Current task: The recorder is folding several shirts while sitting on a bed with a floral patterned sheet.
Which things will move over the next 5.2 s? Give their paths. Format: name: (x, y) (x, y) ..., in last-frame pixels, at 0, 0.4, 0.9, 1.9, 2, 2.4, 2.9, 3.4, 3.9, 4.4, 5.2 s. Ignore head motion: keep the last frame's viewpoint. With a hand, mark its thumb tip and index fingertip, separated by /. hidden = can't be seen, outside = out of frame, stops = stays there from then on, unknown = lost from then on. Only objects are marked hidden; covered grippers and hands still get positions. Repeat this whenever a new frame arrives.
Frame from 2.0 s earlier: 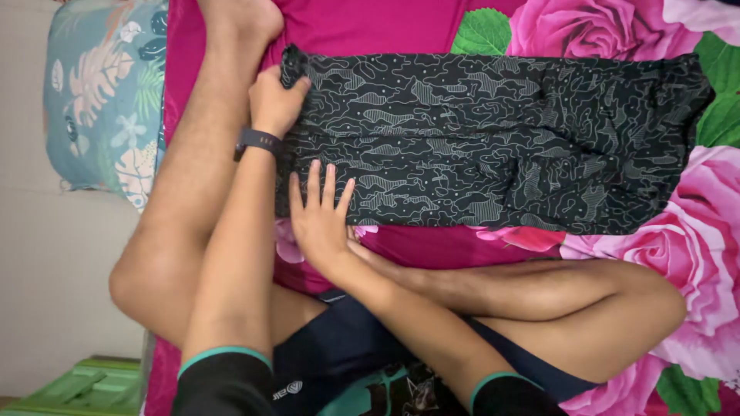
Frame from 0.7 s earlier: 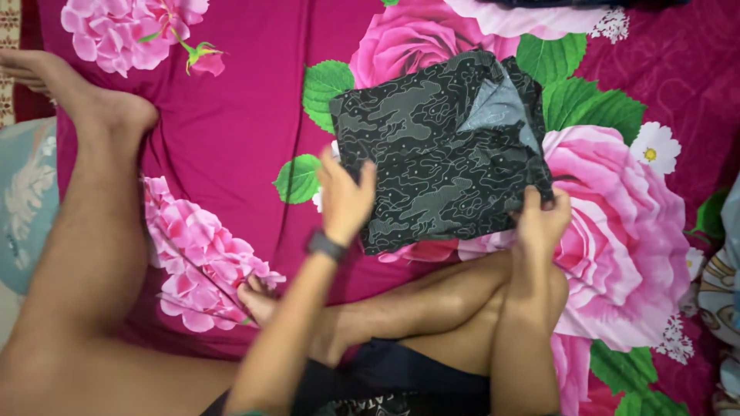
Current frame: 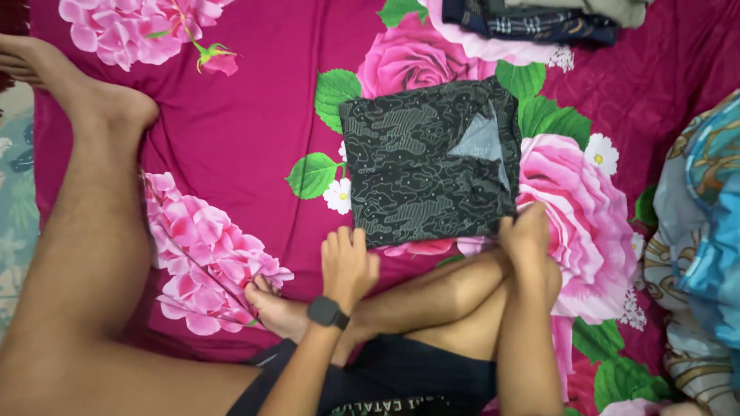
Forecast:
black patterned collared shirt: (430, 162) (424, 167) (424, 167) (424, 167) (424, 167) (429, 173) (414, 244) (350, 200) (350, 200) (350, 200) (359, 200)
left hand: (366, 248)/(360, 241) (385, 150)/(376, 124) (394, 143)/(385, 111) (346, 206)/(350, 166) (342, 207)/(366, 172) (356, 211)/(377, 193) (320, 204)/(341, 203) (327, 191)/(318, 158) (318, 169)/(305, 138) (295, 202)/(272, 176) (384, 222)/(378, 198)
right hand: (506, 216)/(530, 208) (389, 149)/(391, 119) (415, 145)/(420, 116) (424, 248)/(415, 197) (436, 262)/(424, 205) (480, 224)/(469, 199) (513, 178)/(507, 156) (339, 213)/(336, 181) (336, 186)/(343, 150) (365, 227)/(363, 204) (453, 189)/(451, 181)

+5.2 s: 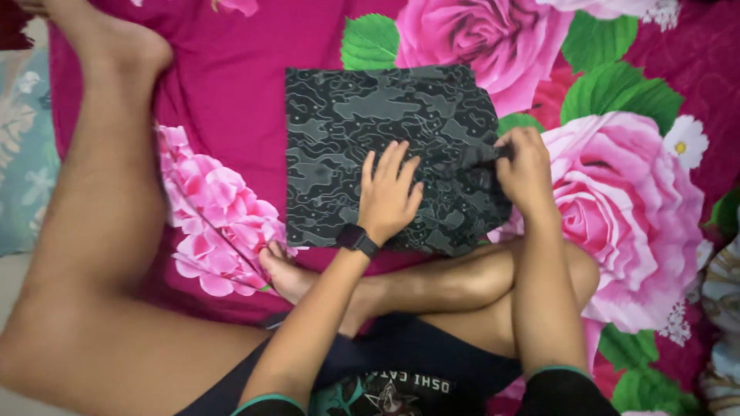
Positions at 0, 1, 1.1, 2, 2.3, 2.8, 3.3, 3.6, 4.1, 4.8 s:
left hand: (420, 186)/(415, 158) (472, 157)/(462, 156) (469, 154)/(462, 161) (459, 158)/(454, 162) (460, 162)/(452, 166) (455, 164)/(463, 165) (481, 174)/(471, 169) (472, 164)/(484, 152) (482, 162)/(487, 158) (447, 173)/(461, 154)
right hand: (503, 153)/(503, 143) (504, 140)/(503, 140) (493, 160)/(491, 145) (504, 123)/(486, 139) (515, 121)/(509, 145) (522, 156)/(519, 144) (506, 149)/(506, 154) (510, 132)/(503, 157) (512, 115)/(507, 150) (503, 127)/(510, 142)

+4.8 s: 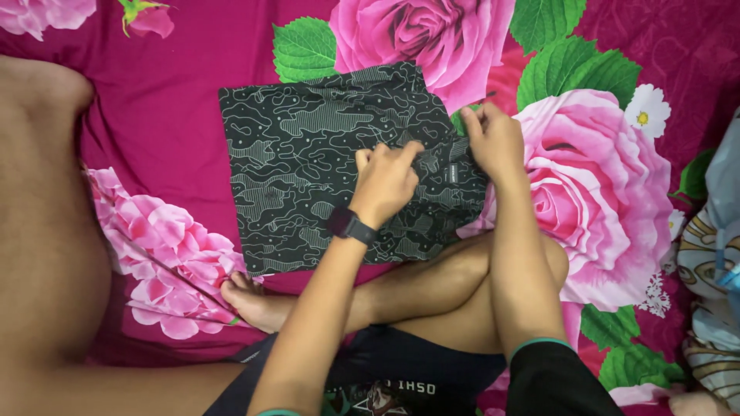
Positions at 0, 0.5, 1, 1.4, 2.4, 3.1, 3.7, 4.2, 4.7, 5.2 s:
black patterned collared shirt: (349, 170) (359, 169) (359, 169) (363, 170) (355, 176) (355, 174) (354, 176) (355, 171) (368, 168) (360, 171)
left hand: (409, 172)/(421, 150) (406, 205)/(415, 176) (330, 209)/(320, 172) (447, 192)/(444, 167) (483, 145)/(476, 136) (448, 125)/(458, 125) (424, 171)/(439, 141) (410, 204)/(421, 182) (402, 190)/(417, 159) (405, 192)/(410, 165)
right hand: (463, 112)/(473, 126) (405, 167)/(420, 128) (446, 138)/(457, 106) (492, 154)/(498, 153) (504, 112)/(494, 119) (477, 153)/(483, 135) (478, 151)/(481, 143) (485, 149)/(493, 141) (429, 214)/(440, 198) (425, 196)/(437, 192)

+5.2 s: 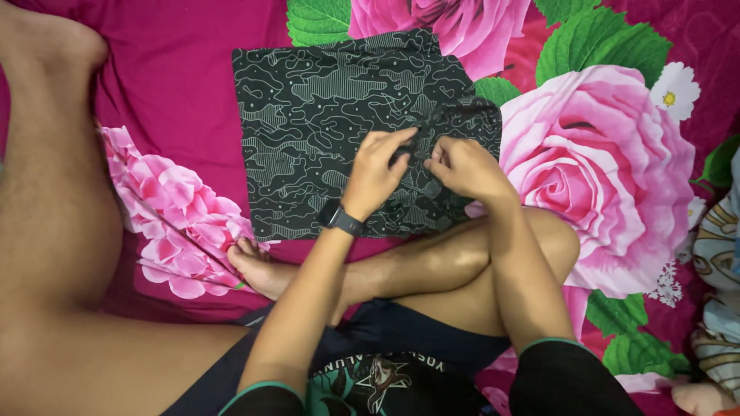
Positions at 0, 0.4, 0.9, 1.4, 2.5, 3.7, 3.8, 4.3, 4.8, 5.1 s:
black patterned collared shirt: (363, 139) (364, 140) (357, 140) (354, 137) (350, 141) stops
left hand: (406, 157)/(412, 128) (409, 176)/(427, 137) (414, 165)/(416, 145) (415, 163)/(422, 150) (418, 184)/(414, 164) (413, 172)/(407, 169) (412, 172)/(406, 171) (409, 175)/(403, 170) (399, 164)/(405, 164) (409, 162)/(406, 165)
right hand: (426, 164)/(438, 161) (432, 187)/(440, 177) (431, 173)/(440, 170) (475, 115)/(474, 108) (429, 156)/(426, 150) (426, 157)/(422, 151) (427, 168)/(418, 158) (425, 160)/(425, 158) stops

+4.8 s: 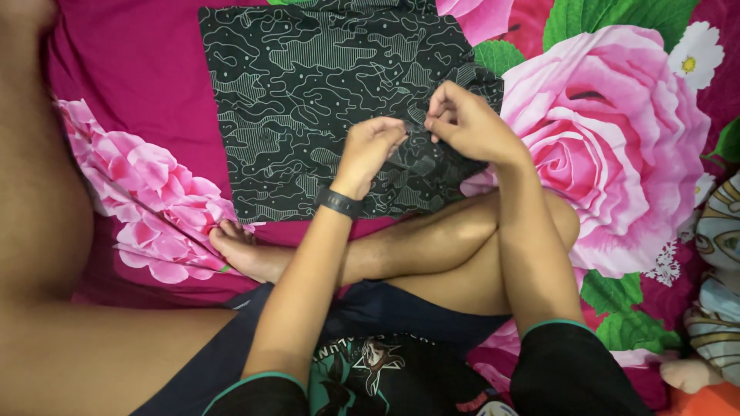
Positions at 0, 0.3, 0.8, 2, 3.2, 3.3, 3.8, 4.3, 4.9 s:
black patterned collared shirt: (348, 110) (348, 108) (351, 108) (352, 103) (356, 112) (357, 112) (358, 108) (361, 102) (366, 102)
left hand: (402, 129)/(408, 128) (413, 126)/(410, 130) (408, 135)/(408, 131) (413, 132)/(413, 124) (415, 136)/(415, 138) (415, 137)/(415, 137) (416, 133)/(416, 136) (411, 130)/(411, 130) (298, 34)/(281, 2)
right hand: (428, 123)/(434, 114) (425, 124)/(431, 117) (425, 122)/(432, 114) (423, 120)/(433, 114) (423, 136)/(421, 115) (424, 137)/(421, 113) (422, 137)/(417, 107) (426, 127)/(427, 106) (471, 82)/(480, 73)

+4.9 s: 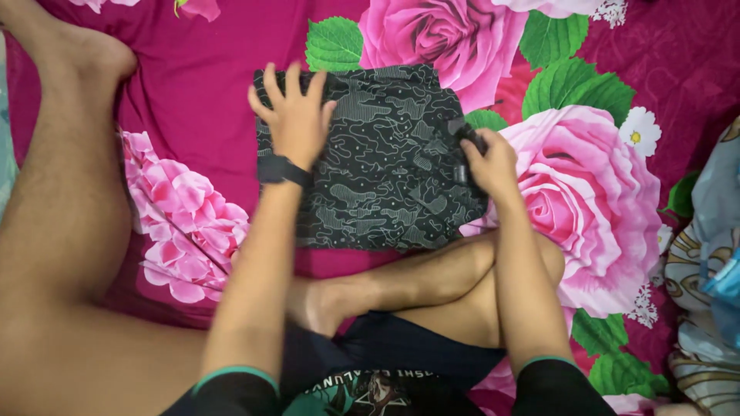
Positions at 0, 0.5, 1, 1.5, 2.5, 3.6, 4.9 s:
black patterned collared shirt: (375, 158) (373, 158) (380, 166) (380, 166) (380, 166) (353, 170) (349, 157)
left hand: (329, 100)/(318, 77) (273, 116)/(242, 116) (315, 144)/(308, 113) (287, 109)/(259, 76) (302, 277)/(327, 227) (280, 163)/(273, 144) (255, 185)/(259, 167)
right hand: (465, 144)/(472, 138) (480, 123)/(501, 95) (330, 156)/(333, 113) (370, 99)/(393, 68) (354, 259)/(342, 218) (420, 151)/(419, 121) (467, 182)/(442, 166)

